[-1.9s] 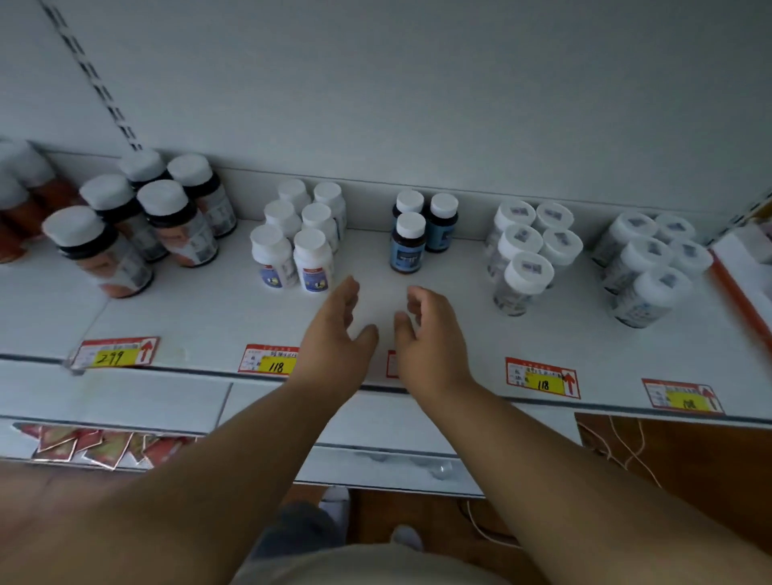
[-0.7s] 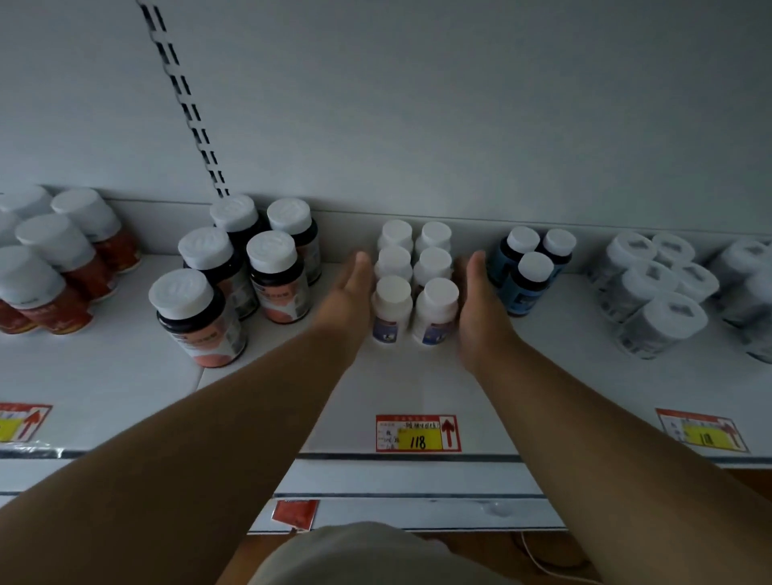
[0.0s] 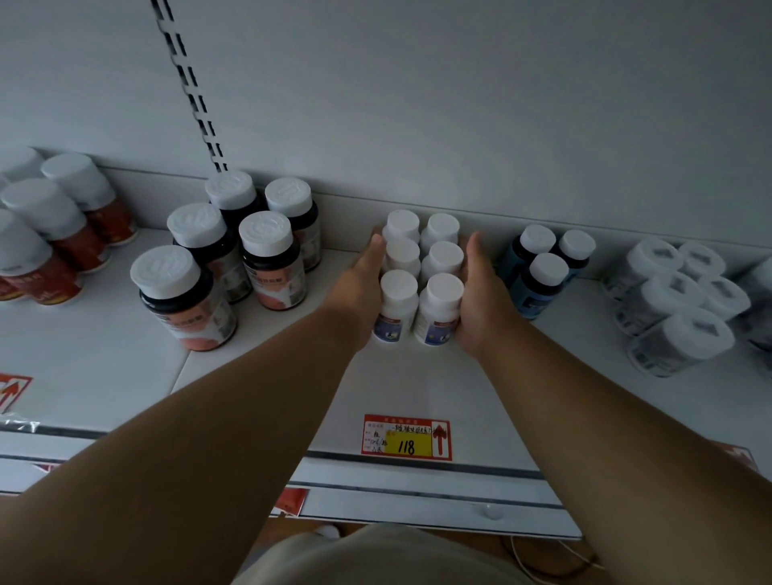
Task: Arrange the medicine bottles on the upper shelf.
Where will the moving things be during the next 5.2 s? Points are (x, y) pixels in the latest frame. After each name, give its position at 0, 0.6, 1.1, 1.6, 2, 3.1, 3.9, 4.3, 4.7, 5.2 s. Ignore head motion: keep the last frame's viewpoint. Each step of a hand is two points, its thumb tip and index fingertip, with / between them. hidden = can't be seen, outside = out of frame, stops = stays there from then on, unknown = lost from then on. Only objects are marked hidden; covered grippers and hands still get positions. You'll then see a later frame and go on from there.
large dark bottle with white cap and pink label: (185, 298) (185, 298) (185, 298) (185, 298) (185, 298) (185, 298) (217, 302) (217, 302) (216, 301) (201, 299)
left hand: (384, 235)/(405, 248) (360, 286)/(353, 264) (388, 330)/(375, 299) (393, 335)/(370, 302) (382, 392)/(352, 349) (140, 238)/(172, 239) (197, 197)/(240, 205) (194, 192)/(239, 202) (182, 319)/(187, 290) (188, 332)/(184, 300)
right hand: (468, 236)/(423, 246) (483, 269)/(465, 274) (426, 331)/(447, 304) (427, 332)/(461, 301) (407, 376)/(434, 349) (290, 239)/(321, 242) (267, 199)/(278, 200) (282, 193)/(295, 204) (258, 312)/(282, 288) (171, 329)/(225, 297)

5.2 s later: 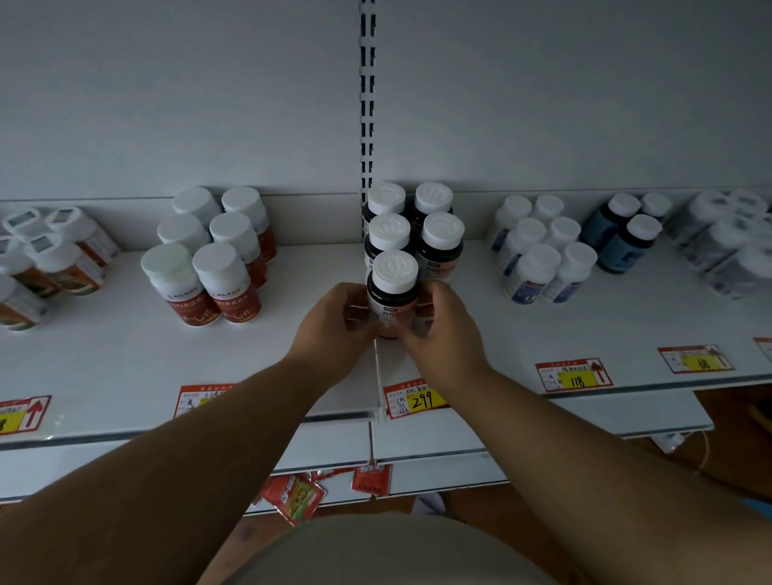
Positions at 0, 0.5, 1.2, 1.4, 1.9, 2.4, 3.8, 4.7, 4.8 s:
bunch of white bottles with red labels: (212, 253) (212, 253) (212, 253) (212, 253) (212, 253) (215, 252) (220, 251) (233, 251) (230, 251)
left hand: (385, 322)/(373, 297) (369, 342)/(352, 306) (244, 395)/(228, 353) (164, 381)/(148, 340) (152, 330)/(137, 294) (193, 303)/(162, 228) (195, 301)/(193, 252) (232, 309)/(217, 227) (232, 306)/(215, 225)
right hand: (381, 320)/(409, 289) (394, 332)/(420, 299) (274, 352)/(297, 311) (189, 345)/(222, 306) (202, 288)/(230, 265) (198, 239)/(262, 216) (199, 289)/(243, 237) (189, 297)/(237, 228) (185, 297)/(233, 229)

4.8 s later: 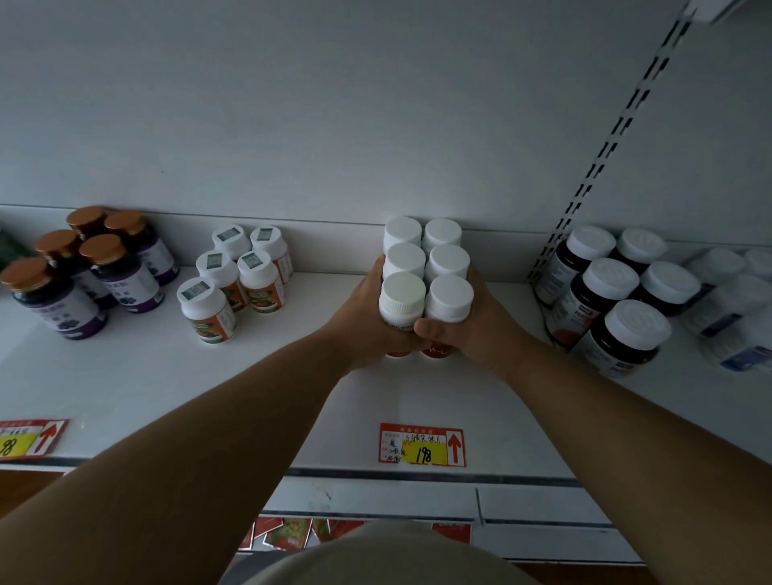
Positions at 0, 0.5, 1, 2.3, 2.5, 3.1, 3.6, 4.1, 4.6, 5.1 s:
small white bottle with orange label and cap sticker: (206, 310) (206, 310) (206, 310) (206, 310) (206, 310) (206, 310) (234, 313) (231, 313) (218, 307) (224, 308)
left hand: (434, 342)/(418, 255) (367, 245)/(388, 251) (385, 246)/(415, 257) (173, 422)/(175, 349) (157, 396)/(159, 336) (187, 305)/(183, 262) (205, 252)/(231, 249) (208, 252)/(229, 238) (193, 329)/(199, 305) (210, 328)/(199, 297)
right hand: (410, 329)/(430, 261) (499, 248)/(457, 249) (484, 250)/(428, 255) (204, 404)/(255, 338) (176, 376)/(225, 311) (235, 299)/(293, 252) (247, 299)/(263, 246) (239, 299)/(270, 259) (207, 339)/(234, 317) (221, 325)/(239, 311)

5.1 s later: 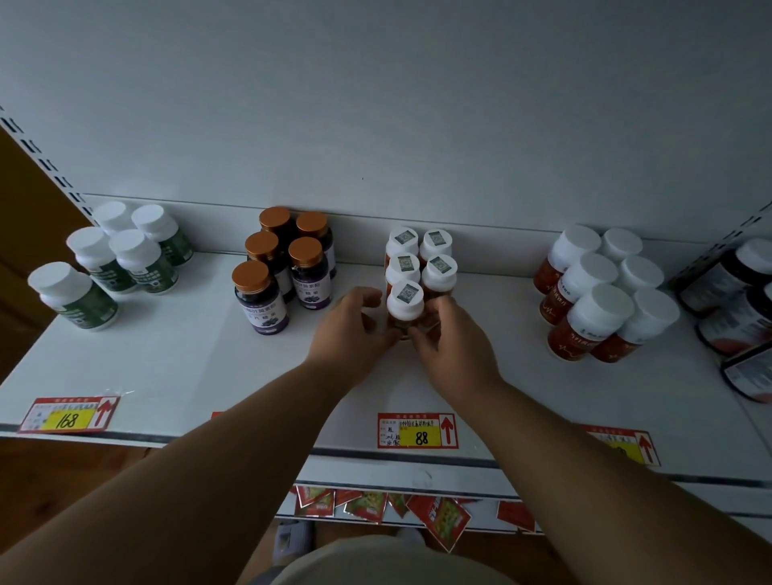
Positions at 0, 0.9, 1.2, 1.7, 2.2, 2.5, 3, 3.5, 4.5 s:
left hand: (401, 330)/(381, 298) (387, 252)/(408, 263) (388, 250)/(410, 261) (379, 325)/(374, 299) (393, 330)/(387, 309) (391, 329)/(386, 309) (346, 361)/(347, 327) (238, 331)/(229, 300) (247, 233)/(271, 237)
right hand: (410, 327)/(422, 313) (448, 255)/(434, 252) (450, 257)/(441, 247) (417, 336)/(433, 315) (405, 333)/(419, 319) (402, 330)/(416, 319) (384, 337)/(402, 328) (285, 312)/(308, 297) (314, 226)/(304, 245)

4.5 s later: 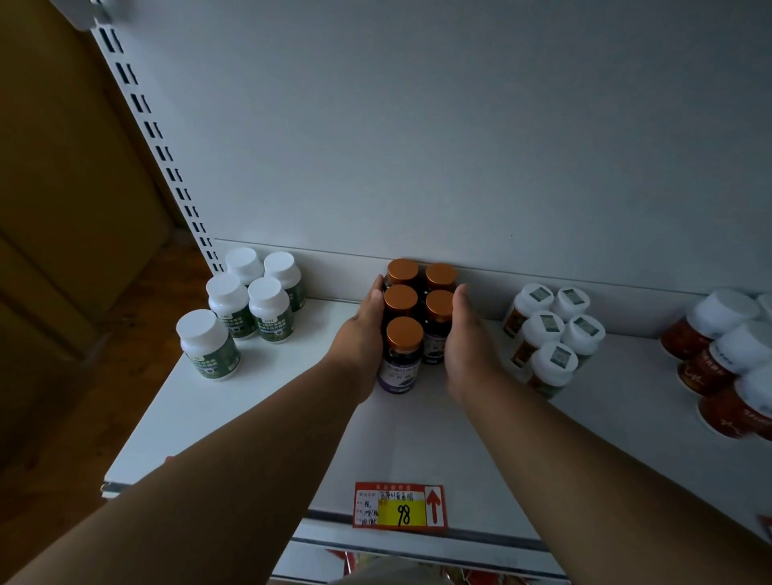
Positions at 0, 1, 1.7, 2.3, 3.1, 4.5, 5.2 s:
white bottle with green label: (209, 345) (209, 345) (209, 345) (209, 345) (225, 344) stops
left hand: (384, 284)/(395, 287) (374, 369)/(374, 353) (350, 384)/(348, 355) (198, 415)/(201, 391) (207, 265)/(235, 277) (222, 322)/(229, 304) (199, 368)/(201, 343)
right hand: (456, 280)/(428, 296) (394, 377)/(407, 361) (381, 389)/(393, 383) (254, 383)/(260, 376) (277, 266)/(278, 271) (274, 328)/(289, 306) (215, 371)/(245, 343)

